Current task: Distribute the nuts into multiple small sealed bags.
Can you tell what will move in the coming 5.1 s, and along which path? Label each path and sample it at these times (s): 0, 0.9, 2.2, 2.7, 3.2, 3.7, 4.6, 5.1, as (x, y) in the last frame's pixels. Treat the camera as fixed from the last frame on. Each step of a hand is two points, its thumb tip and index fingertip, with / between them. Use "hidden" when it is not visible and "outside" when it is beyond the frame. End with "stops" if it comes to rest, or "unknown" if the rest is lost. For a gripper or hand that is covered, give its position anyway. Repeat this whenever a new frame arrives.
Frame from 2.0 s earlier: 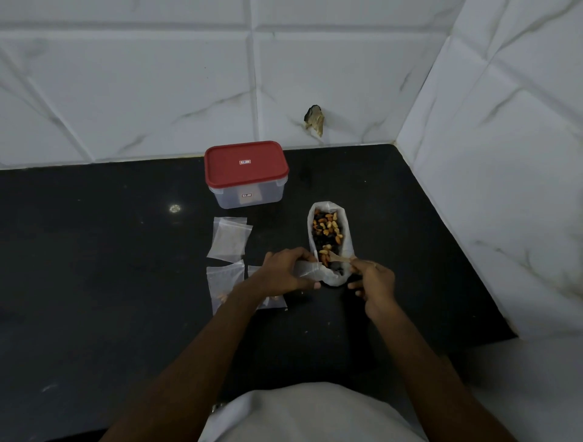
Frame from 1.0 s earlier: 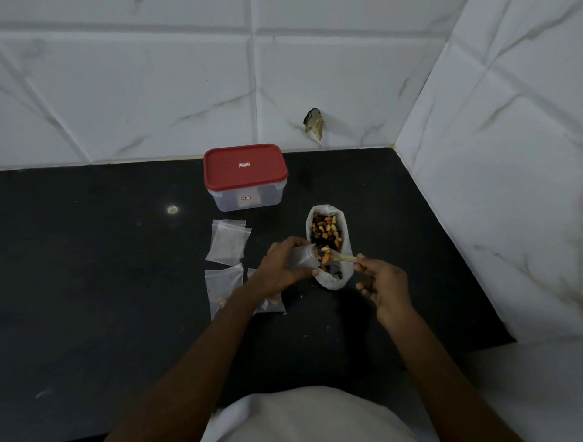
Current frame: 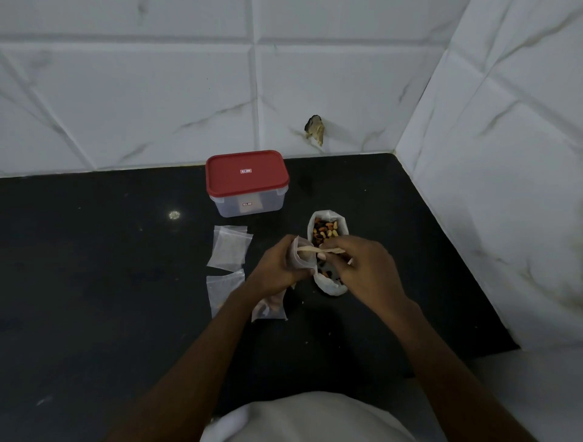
small wooden spoon: (322, 250) (350, 245) (355, 247) (331, 247) (350, 242) (341, 258) hidden hidden
small clear zip bag: (302, 258) (305, 257) (302, 255) (307, 253) (295, 247) (293, 253) (291, 253) (293, 262)
left hand: (312, 272)/(309, 245) (312, 271)/(304, 246) (308, 268)/(301, 242) (313, 266)/(311, 243) (308, 256)/(301, 236) (308, 263)/(297, 241) (289, 235)/(295, 236) (287, 243)/(290, 242)
right hand: (325, 254)/(320, 246) (354, 240)/(358, 246) (363, 245)/(360, 250) (328, 246)/(326, 247) (360, 244)/(359, 242) (344, 259)/(349, 262) (302, 234)/(301, 233) (304, 240)/(303, 241)

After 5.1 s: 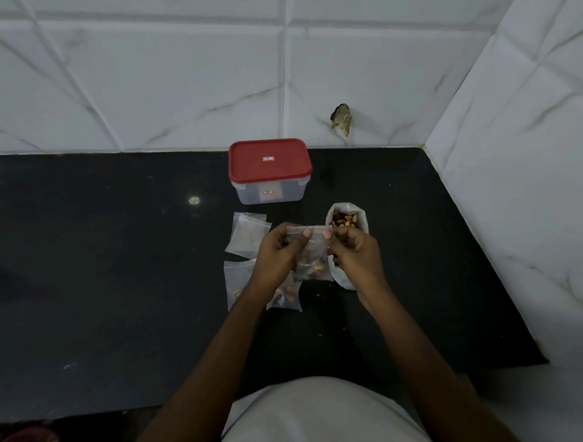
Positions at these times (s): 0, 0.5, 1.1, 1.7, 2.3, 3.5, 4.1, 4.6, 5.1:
left hand: (307, 233)/(310, 233) (313, 236)/(314, 235) (314, 240)/(315, 238) (311, 239)/(312, 238) (312, 239)/(312, 240) (307, 239)/(307, 241) (305, 240)/(308, 240) (311, 241)/(312, 240) (297, 241)/(298, 244)

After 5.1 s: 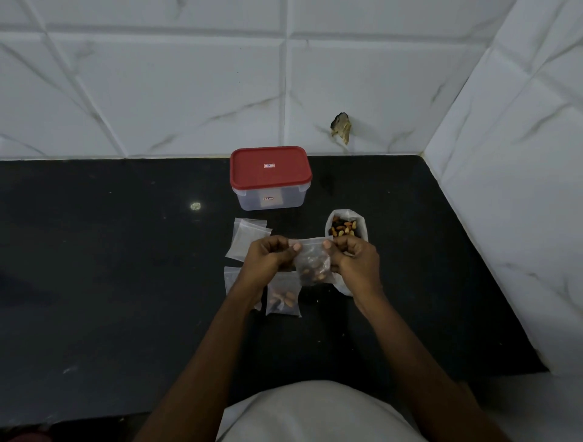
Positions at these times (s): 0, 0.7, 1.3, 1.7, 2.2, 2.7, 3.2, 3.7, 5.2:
small clear zip bag: (313, 262) (315, 287) stops
small clear zip bag: (247, 240) (247, 240) (247, 240) (248, 238) (248, 238) (264, 243) (283, 227) (299, 217) (297, 240)
left hand: (297, 247)/(298, 249) (300, 268)/(299, 269) (281, 259)/(280, 252) (266, 248)/(242, 227) (256, 247)/(231, 227) (273, 246)/(258, 229) (288, 238)/(270, 211) (293, 228)/(294, 229) (302, 253)/(301, 224)
right hand: (327, 243)/(324, 246) (329, 263)/(328, 270) (354, 248)/(354, 245) (351, 249)/(353, 244) (329, 242)/(325, 242) (305, 236)/(304, 230) (304, 229)/(303, 227) (294, 238)/(298, 236) (313, 235)/(301, 233)

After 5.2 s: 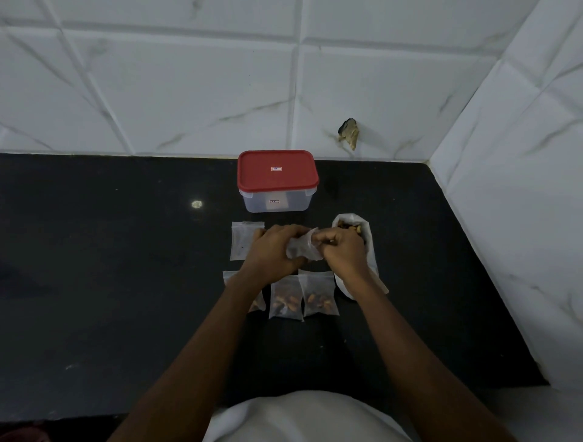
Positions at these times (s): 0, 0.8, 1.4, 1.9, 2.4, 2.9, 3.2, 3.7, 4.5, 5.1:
small wooden spoon: (372, 273) (369, 269) (379, 255) (393, 238) (384, 239) (379, 238) (383, 241) (373, 239) (368, 228) (363, 241)
small clear zip bag: (304, 245) (305, 248) (320, 267) (320, 257) (326, 254) (326, 252) (325, 250) (331, 248) (325, 241) (329, 236)
left hand: (308, 257)/(307, 229) (322, 252)/(313, 235) (329, 284)/(323, 248) (325, 270)/(326, 241) (337, 271)/(330, 243) (337, 270)/(331, 242) (337, 267)/(329, 239) (344, 264)/(334, 233) (343, 258)/(329, 233) (347, 252)/(336, 230)
right hand: (318, 240)/(307, 238) (369, 254)/(369, 251) (384, 253)/(383, 255) (394, 232)/(394, 238) (386, 233)/(385, 240) (377, 242)/(373, 246) (386, 243)/(381, 247) (378, 236)/(372, 242) (367, 231)/(364, 229) (367, 250)/(359, 241)

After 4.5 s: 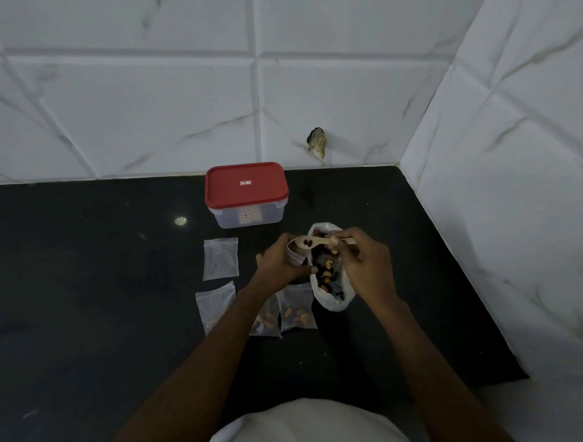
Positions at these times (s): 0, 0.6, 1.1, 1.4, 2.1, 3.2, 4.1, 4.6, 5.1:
small wooden spoon: (326, 241) (324, 254) (345, 243) (360, 245) (342, 242) (325, 250) (355, 255) (351, 262) (349, 268)
small clear zip bag: (297, 253) (300, 248) (296, 248) (299, 253) (303, 254) (308, 251) (299, 260) (304, 270) (303, 269)
left hand: (317, 269)/(302, 244) (320, 262)/(308, 241) (316, 264)/(303, 238) (312, 271)/(303, 246) (313, 272)/(307, 247) (322, 267)/(313, 245) (311, 277)/(305, 254) (311, 287)/(308, 265) (313, 287)/(308, 264)
right hand: (336, 240)/(333, 238) (339, 259)/(330, 251) (360, 242)/(354, 248) (369, 239)/(367, 246) (349, 239)/(346, 246) (331, 251)/(326, 248) (369, 250)/(364, 254) (358, 256)/(353, 265) (360, 265)/(354, 269)

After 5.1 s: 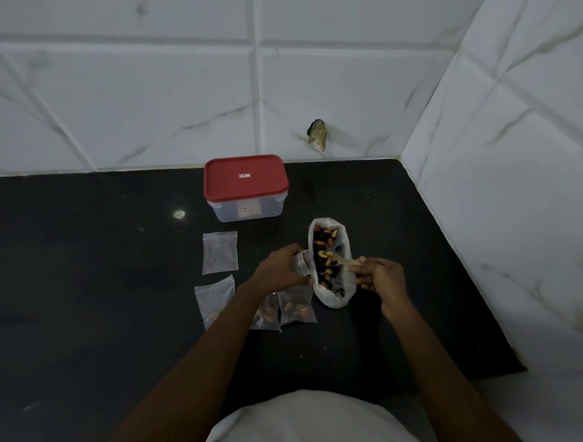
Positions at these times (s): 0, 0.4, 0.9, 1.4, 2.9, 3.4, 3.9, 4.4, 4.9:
small wooden spoon: (350, 262) (353, 268) (366, 281) stops
small clear zip bag: (303, 263) (301, 257) (304, 247) (287, 254) (294, 262) (296, 257) (300, 260) stops
left hand: (314, 281)/(308, 258) (313, 275)/(304, 248) (322, 273)/(297, 230) (278, 232)/(285, 233) (288, 248)/(290, 249) (296, 248)/(293, 245) (294, 247)/(292, 246) (294, 249)/(295, 248) (288, 246)/(288, 244)
right hand: (360, 259)/(355, 263) (355, 259)/(355, 267) (305, 249)/(306, 248) (300, 238)/(298, 240) (300, 242)/(298, 243) (305, 239)/(303, 240) (307, 242)/(304, 243) (311, 238)/(310, 240) (302, 243)/(303, 244)

